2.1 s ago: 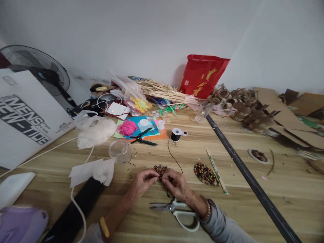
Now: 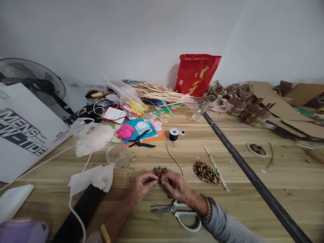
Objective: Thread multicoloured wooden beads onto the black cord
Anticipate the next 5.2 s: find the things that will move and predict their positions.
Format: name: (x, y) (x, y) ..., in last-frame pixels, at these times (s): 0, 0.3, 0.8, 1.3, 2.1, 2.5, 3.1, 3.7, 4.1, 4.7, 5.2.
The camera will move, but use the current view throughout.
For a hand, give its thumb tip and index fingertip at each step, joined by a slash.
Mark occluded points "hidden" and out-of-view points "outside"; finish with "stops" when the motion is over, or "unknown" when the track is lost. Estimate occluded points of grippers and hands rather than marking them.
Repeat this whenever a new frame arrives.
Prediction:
right hand: (163, 181)/(162, 185) (162, 181)/(162, 185) (162, 181)/(162, 185) (161, 182)/(161, 185) (159, 186)/(162, 185) (159, 187)/(161, 188) (160, 186)/(161, 186) (160, 183)/(160, 186) stops

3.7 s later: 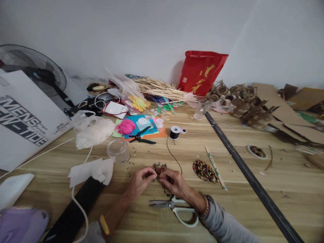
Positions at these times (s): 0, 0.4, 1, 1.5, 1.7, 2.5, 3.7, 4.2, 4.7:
left hand: (156, 175)/(156, 178) (158, 175)/(158, 178) (158, 178)/(158, 181) (156, 175)/(155, 179) (154, 173)/(154, 177) (152, 181)/(154, 183) (153, 178)/(155, 181) stops

